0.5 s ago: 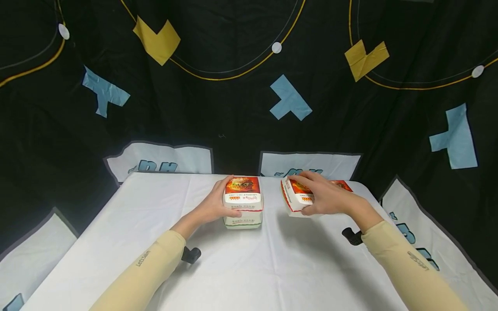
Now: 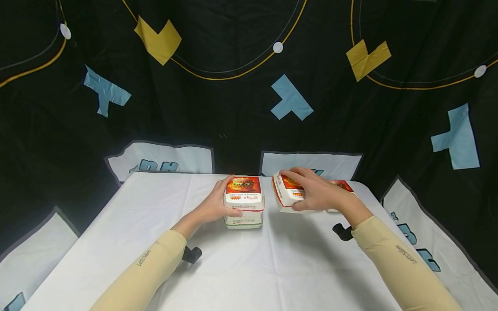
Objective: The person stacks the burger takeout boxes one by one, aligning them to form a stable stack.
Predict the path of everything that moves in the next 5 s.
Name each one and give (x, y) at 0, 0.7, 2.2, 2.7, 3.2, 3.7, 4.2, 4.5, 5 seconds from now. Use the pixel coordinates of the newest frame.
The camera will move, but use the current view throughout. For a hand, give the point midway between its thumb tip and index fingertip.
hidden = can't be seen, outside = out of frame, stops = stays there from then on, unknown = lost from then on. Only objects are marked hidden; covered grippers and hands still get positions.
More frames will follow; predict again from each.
red and white burger box: (293, 193) (281, 186) (263, 180) (260, 179) (256, 179) (255, 180) (252, 180) (250, 179) (247, 178)
right hand: (278, 189) (268, 182) (250, 177) (248, 179) (246, 179) (247, 178) (243, 178) (242, 178) (238, 177)

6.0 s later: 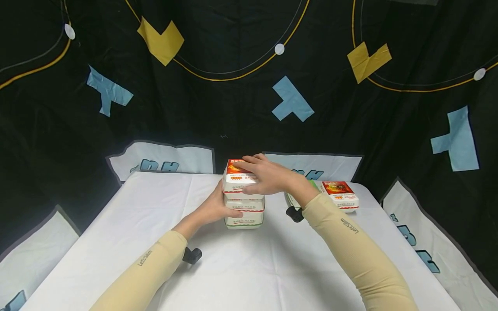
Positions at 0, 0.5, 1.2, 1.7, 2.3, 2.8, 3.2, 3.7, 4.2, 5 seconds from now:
left hand: (235, 193) (235, 194) (225, 181) (229, 174) stops
right hand: (233, 177) (234, 178) (234, 177) (234, 176) (235, 177) (240, 175) (251, 167) (266, 163) (275, 163) (281, 177)

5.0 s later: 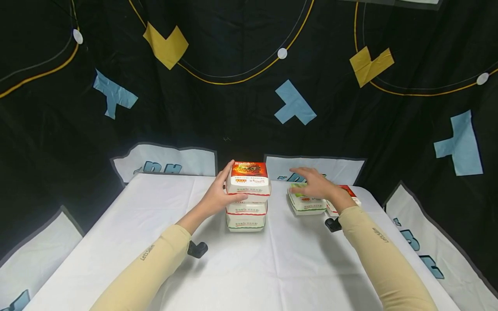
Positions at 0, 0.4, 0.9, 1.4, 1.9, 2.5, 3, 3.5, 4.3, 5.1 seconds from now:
right hand: (283, 179) (283, 185) (286, 190) (288, 194) (290, 197) (290, 198) (290, 197) (290, 196) (290, 191) (289, 187)

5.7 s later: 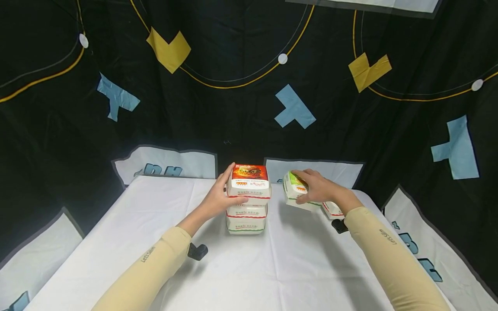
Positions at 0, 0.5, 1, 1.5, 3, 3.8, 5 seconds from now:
green and white burger box: (303, 190) (301, 186) (301, 181) (300, 177) (287, 166) (275, 163) (261, 162)
right hand: (287, 186) (287, 182) (287, 178) (287, 174) (274, 162) (262, 160) (247, 160)

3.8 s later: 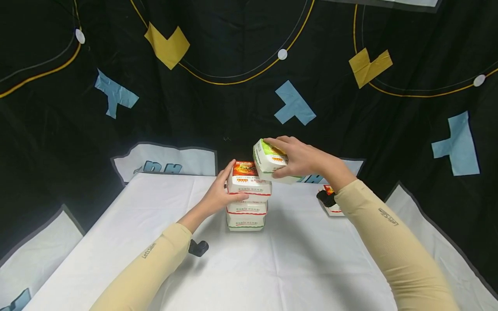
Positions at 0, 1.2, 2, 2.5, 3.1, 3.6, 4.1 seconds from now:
green and white burger box: (275, 161) (261, 159) (254, 161) (254, 161) (252, 162) stops
left hand: (235, 176) (235, 176) (237, 177) (237, 177) (238, 179) (239, 179) (228, 161)
right hand: (262, 157) (247, 157) (239, 159) stops

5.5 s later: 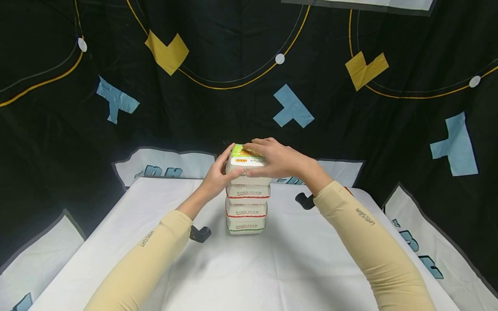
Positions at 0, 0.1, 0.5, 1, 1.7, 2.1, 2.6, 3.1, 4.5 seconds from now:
right hand: (239, 160) (241, 159) (254, 153) (276, 151) (299, 162) (306, 170) (310, 178) (316, 187) (320, 201)

